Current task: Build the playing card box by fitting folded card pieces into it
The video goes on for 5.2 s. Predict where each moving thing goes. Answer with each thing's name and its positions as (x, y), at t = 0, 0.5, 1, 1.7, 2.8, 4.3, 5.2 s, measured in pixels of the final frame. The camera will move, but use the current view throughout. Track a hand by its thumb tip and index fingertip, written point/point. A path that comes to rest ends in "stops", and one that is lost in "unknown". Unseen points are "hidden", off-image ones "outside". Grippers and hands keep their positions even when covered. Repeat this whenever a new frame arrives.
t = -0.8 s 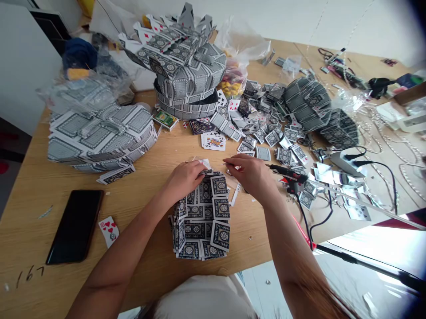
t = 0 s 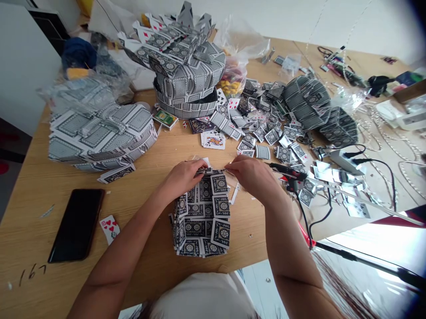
small folded playing card piece: (206, 169) (210, 172) (206, 172) (208, 172) (220, 170) (225, 175) (221, 174)
left hand: (202, 174)/(208, 169) (179, 161)/(191, 158) (200, 176)/(209, 163) (203, 175)/(210, 168) (206, 173)/(218, 164) (206, 172)/(218, 170) (214, 168)/(216, 170)
right hand: (230, 168)/(225, 176) (219, 173)/(217, 178) (219, 173)/(214, 175) (215, 171)/(214, 172) (233, 173)/(227, 174) (236, 180)/(227, 171) (227, 181)/(223, 177)

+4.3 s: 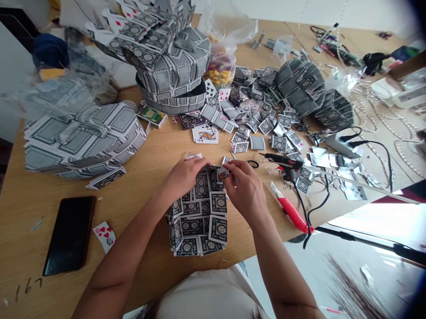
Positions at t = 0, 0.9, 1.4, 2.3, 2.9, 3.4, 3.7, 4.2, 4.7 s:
left hand: (199, 169)/(211, 166) (206, 164)/(209, 166) (209, 168)/(213, 167) (207, 168)/(208, 169) (205, 167)/(207, 169) (208, 168)/(208, 169) (205, 170)/(207, 170) (199, 171)/(207, 169) (201, 171)/(209, 169)
right hand: (230, 174)/(220, 166) (220, 176)/(216, 173) (220, 174)/(219, 177) (221, 176)/(220, 174) (219, 174)/(214, 167) (219, 173)/(213, 166) (221, 175)/(220, 176) (220, 173)/(218, 176) (219, 173)/(216, 174)

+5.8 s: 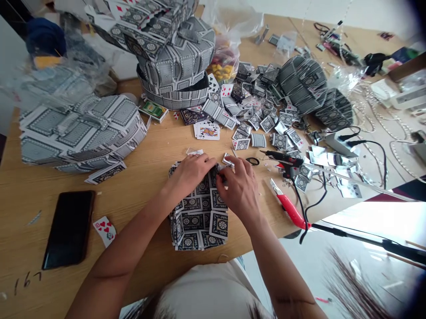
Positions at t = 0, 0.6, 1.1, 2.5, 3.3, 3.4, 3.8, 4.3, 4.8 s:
left hand: (206, 166)/(214, 163) (211, 166)/(216, 164) (213, 165)/(211, 166) (220, 173)/(218, 164) (220, 170)/(217, 171) (220, 169)/(216, 170) (218, 169)/(215, 171) (219, 170)/(215, 167) (214, 162)/(216, 161)
right hand: (218, 176)/(220, 176) (227, 175)/(221, 166) (224, 177)/(219, 177) (227, 180)/(224, 163) (227, 177)/(225, 164) (228, 177)/(226, 164) (226, 176)/(225, 164) (226, 174)/(224, 162) (224, 169)/(217, 163)

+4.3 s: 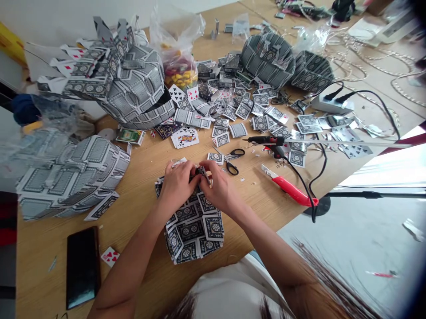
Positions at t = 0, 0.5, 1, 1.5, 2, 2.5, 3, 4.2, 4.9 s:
left hand: (199, 174)/(196, 173) (193, 169)/(195, 167) (190, 172)/(196, 168) (190, 169)/(193, 172) (187, 173)/(193, 171) (188, 173)/(192, 172) stops
right hand: (204, 177)/(198, 167) (201, 174)/(193, 170) (203, 173)/(196, 170) (200, 175)/(194, 171) (200, 175)/(195, 171) (199, 175)/(194, 172) (197, 176)/(192, 172) (201, 174)/(194, 169) (203, 180)/(199, 179)

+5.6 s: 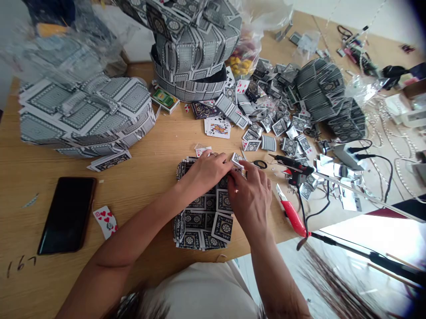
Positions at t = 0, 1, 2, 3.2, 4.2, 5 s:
small folded playing card piece: (230, 172) (228, 165) (223, 164) (211, 163) (203, 160) (200, 161)
left hand: (225, 167)/(229, 168) (222, 163)/(225, 162) (214, 164)/(221, 157) (204, 163)/(206, 164) (193, 162)/(199, 160) (191, 164)/(197, 162)
right hand: (233, 177)/(226, 170) (234, 169)/(227, 165) (232, 165)/(228, 166) (218, 165)/(215, 163) (218, 159)/(213, 158) (214, 162)/(206, 161)

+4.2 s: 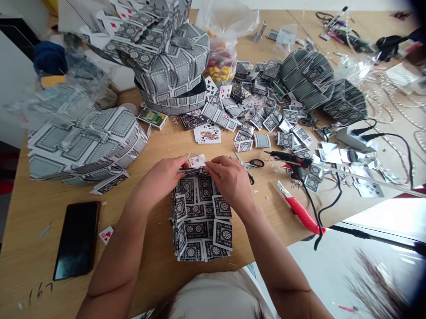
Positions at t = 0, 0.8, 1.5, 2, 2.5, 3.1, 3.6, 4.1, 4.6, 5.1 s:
small folded playing card piece: (194, 170) (190, 171) (188, 172) (195, 172) (195, 171) (196, 172) (192, 171) (190, 172) (192, 158) (211, 160)
left hand: (184, 173)/(190, 171) (183, 176)/(188, 173) (188, 178)/(192, 165) (191, 177)/(193, 175) (191, 174)/(196, 172) (189, 173)/(194, 174) (184, 176)/(190, 173) (181, 173)/(186, 173) (192, 161)/(193, 161) (217, 167)/(212, 174)
right hand: (207, 167)/(203, 167) (203, 171)/(196, 170) (200, 170)/(197, 173) (201, 175)/(201, 177) (202, 174)/(197, 170) (204, 170)/(200, 174) (204, 168)/(198, 171) (198, 170)/(195, 174) (219, 148)/(212, 147) (252, 173)/(251, 162)

